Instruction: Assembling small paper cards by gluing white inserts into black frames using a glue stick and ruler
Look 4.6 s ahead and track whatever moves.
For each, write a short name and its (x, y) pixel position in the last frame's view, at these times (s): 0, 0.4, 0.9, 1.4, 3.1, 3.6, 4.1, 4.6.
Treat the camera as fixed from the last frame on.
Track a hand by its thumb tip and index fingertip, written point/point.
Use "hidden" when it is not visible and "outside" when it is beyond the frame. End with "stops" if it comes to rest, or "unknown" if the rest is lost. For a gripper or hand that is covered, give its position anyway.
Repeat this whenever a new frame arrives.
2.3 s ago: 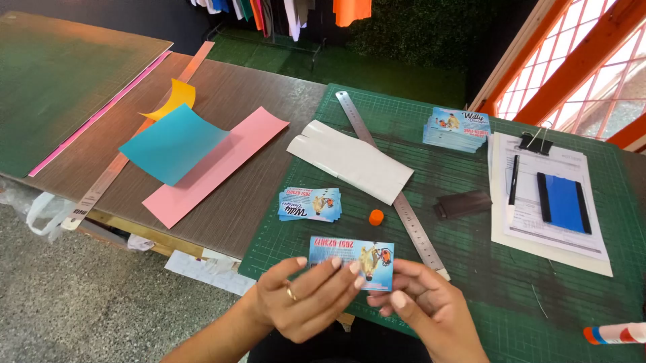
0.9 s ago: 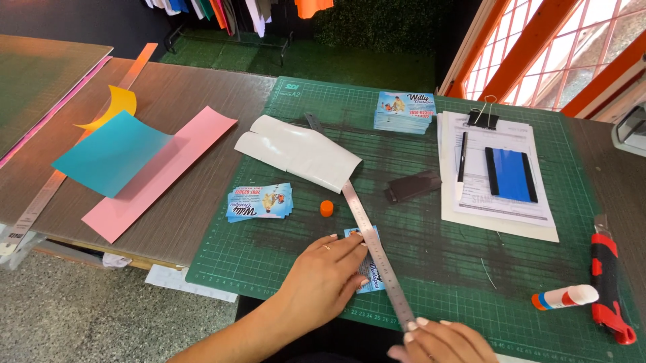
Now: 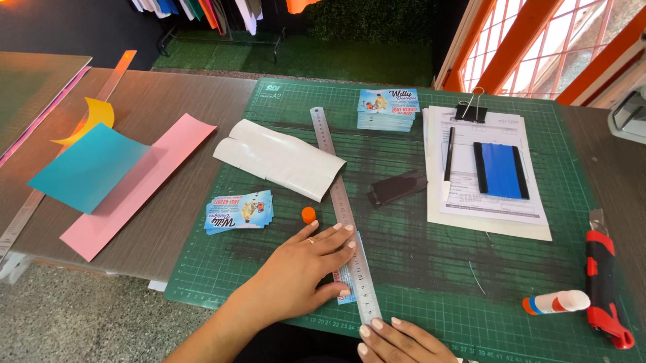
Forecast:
red and black utility knife: (602, 279) (602, 279) (602, 279) (602, 279) outside (350, 284) (316, 265) (331, 265)
left hand: (347, 291)/(355, 250) (349, 293)/(355, 249) (347, 293)/(355, 247) (346, 293)/(354, 246) (387, 307)/(362, 240) (384, 309)/(364, 256) stops
right hand: (366, 355)/(359, 343) (368, 357)/(357, 340) (368, 354)/(357, 337) (367, 355)/(356, 338) outside/(645, 302) (406, 304)/(414, 266) (397, 310)/(395, 267) (398, 332)/(395, 278)

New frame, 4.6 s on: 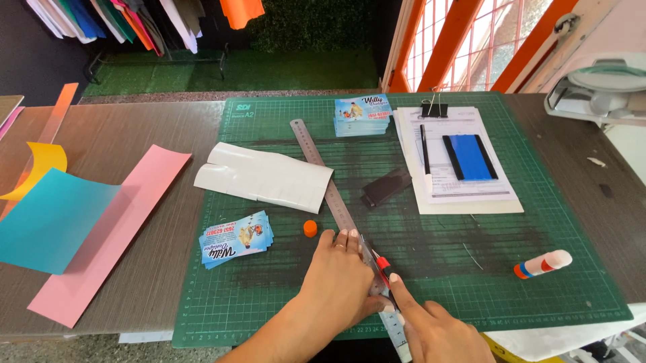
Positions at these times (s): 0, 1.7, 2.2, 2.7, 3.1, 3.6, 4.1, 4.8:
blue printed business card: hidden (359, 278) (359, 278) (361, 292) (374, 311) (424, 329) (388, 267) (388, 267)
steel ruler: (345, 224) (328, 227) (314, 232) (313, 236) (319, 244) (311, 238) (303, 240) (302, 237)
red and black utility knife: (388, 276) hidden outside stops
black magnet strip: hidden hidden hidden hidden hidden hidden (381, 190) (406, 212)
left hand: (389, 305)/(361, 260) outside/(383, 362) outside/(366, 321) (388, 358)/(378, 331) (410, 351)/(411, 355) outside/(333, 345) outside/(320, 327) (349, 305)/(342, 270)

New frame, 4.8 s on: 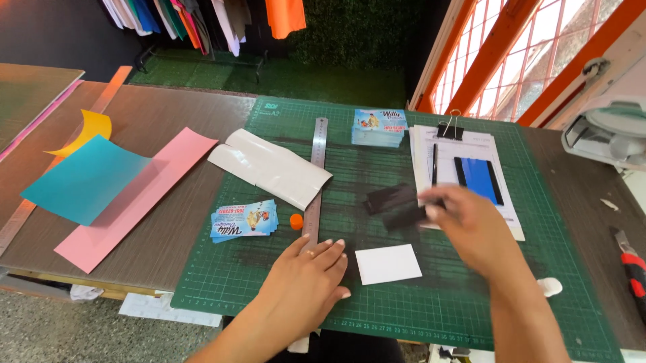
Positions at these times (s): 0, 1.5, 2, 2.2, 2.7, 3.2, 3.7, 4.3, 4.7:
glue stick: (547, 287) (409, 329) (401, 315) (398, 312) (404, 321) (417, 309) (448, 288) stops
black magnet strip: (412, 215) (406, 317) (407, 300) (404, 303) (395, 311) (399, 314) (408, 305) (417, 300) (417, 301)
left hand: (345, 294)/(343, 260) outside/(384, 343) (386, 362)/(380, 324) (386, 361)/(380, 325) (383, 361)/(380, 325) (368, 343)/(383, 321) (367, 344)/(383, 322) (395, 347)/(395, 319) (389, 336)/(401, 316)
right hand: (428, 214)/(417, 205) (406, 335)/(403, 314) (397, 321)/(394, 307) (394, 317)/(392, 303) (399, 327)/(397, 306) (412, 316)/(412, 296) (441, 293)/(449, 269) (434, 292)/(436, 258) (439, 293)/(443, 259)

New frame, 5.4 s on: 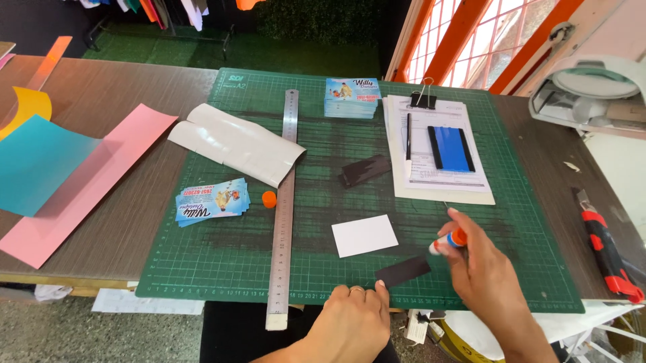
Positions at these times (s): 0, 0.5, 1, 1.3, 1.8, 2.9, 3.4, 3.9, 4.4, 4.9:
glue stick: (448, 242) (451, 247) (455, 252) (461, 250) (528, 261) (521, 252) stops
black magnet strip: (403, 271) (403, 271) (403, 271) (404, 272) (416, 301) (373, 230) (367, 235) stops
left hand: (370, 308)/(383, 285) (372, 300)/(384, 284) (370, 300)/(383, 284) (369, 302)/(383, 285) (389, 308)/(386, 314) (349, 254)/(342, 205) (351, 256)/(343, 211) (352, 253)/(348, 241) stops
right hand: (442, 250)/(446, 216) (440, 255)/(448, 222) (445, 259)/(451, 223) (462, 256)/(454, 226) (506, 259)/(517, 249) (398, 236)/(386, 232) (391, 240)/(376, 238) (390, 240)/(375, 238) (395, 234)/(383, 224) (393, 232)/(383, 226)

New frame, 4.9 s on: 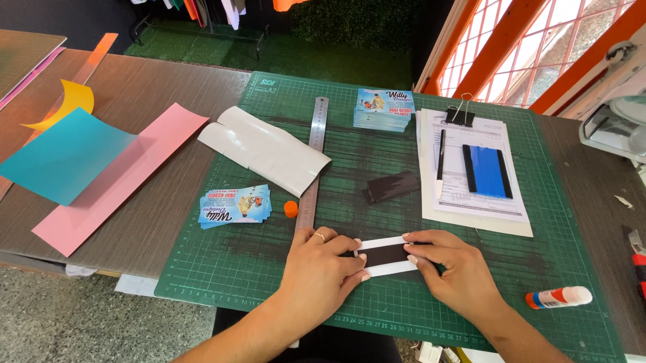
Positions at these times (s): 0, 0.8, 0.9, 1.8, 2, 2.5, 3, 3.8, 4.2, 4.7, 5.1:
blue printed business card: (387, 256) (385, 256) (385, 255) (399, 307) (432, 156) (389, 99) stops
black magnet strip: (385, 255) (380, 256) (381, 254) (402, 304) hidden hidden hidden hidden hidden hidden hidden
blue printed business card: (234, 205) (234, 205) (234, 205) (234, 205) (234, 205) (234, 205) (234, 205) (318, 228) (360, 239) (369, 270) (371, 273)
left hand: (368, 273)/(363, 264) (368, 272)/(362, 266) (369, 272)/(363, 264) (350, 247)/(348, 233) (344, 244)/(345, 234) (339, 242)/(345, 243) (313, 234)/(326, 227) (277, 243)/(299, 229) (333, 339)/(319, 304) (306, 337)/(299, 316) (301, 332)/(298, 323)
right hand: (413, 256)/(403, 248) (375, 321)/(393, 241) (390, 298)/(403, 235) (380, 299)/(383, 288) (459, 160)/(474, 141) (414, 94)/(420, 73) (398, 109)/(399, 85) (382, 285)/(391, 250) (378, 234)/(378, 224) (402, 293)/(394, 310) (405, 295)/(397, 311)

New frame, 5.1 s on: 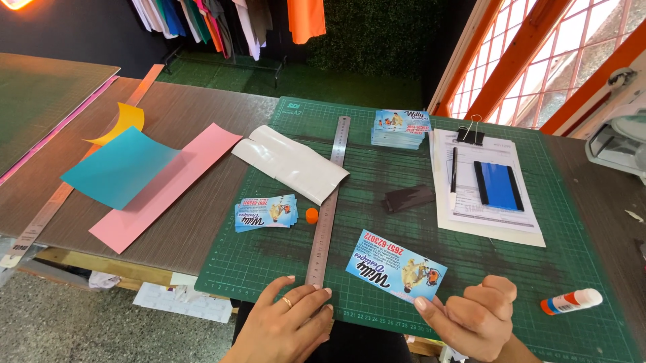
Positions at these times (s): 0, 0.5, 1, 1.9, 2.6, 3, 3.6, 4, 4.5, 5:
glue stick: (570, 302) (570, 302) (570, 302) (570, 302) (578, 297) (509, 292) (443, 281) (433, 273) (440, 289) (452, 281)
blue printed business card: (397, 267) (398, 253) (349, 275) stops
black magnet strip: hidden hidden hidden (404, 203) (441, 284) (441, 284) (441, 284) (441, 284) (441, 284) (429, 285)
left hand: (331, 324)/(328, 315) (326, 319)/(322, 321) (304, 312)/(304, 296) (363, 344)/(367, 340) (393, 341)/(390, 356) (418, 338)/(415, 325) (410, 325)/(411, 319) (409, 326)/(410, 318) (409, 325)/(410, 317) (431, 340)/(423, 294)
right hand: (428, 288)/(421, 302) (419, 280)/(425, 285) (365, 259)/(368, 236) (433, 203)/(407, 191) (546, 303)/(567, 290) (490, 291)/(493, 278) (435, 290)/(432, 267) (427, 281)/(423, 258) (433, 294)/(428, 269) (445, 287)/(439, 262)

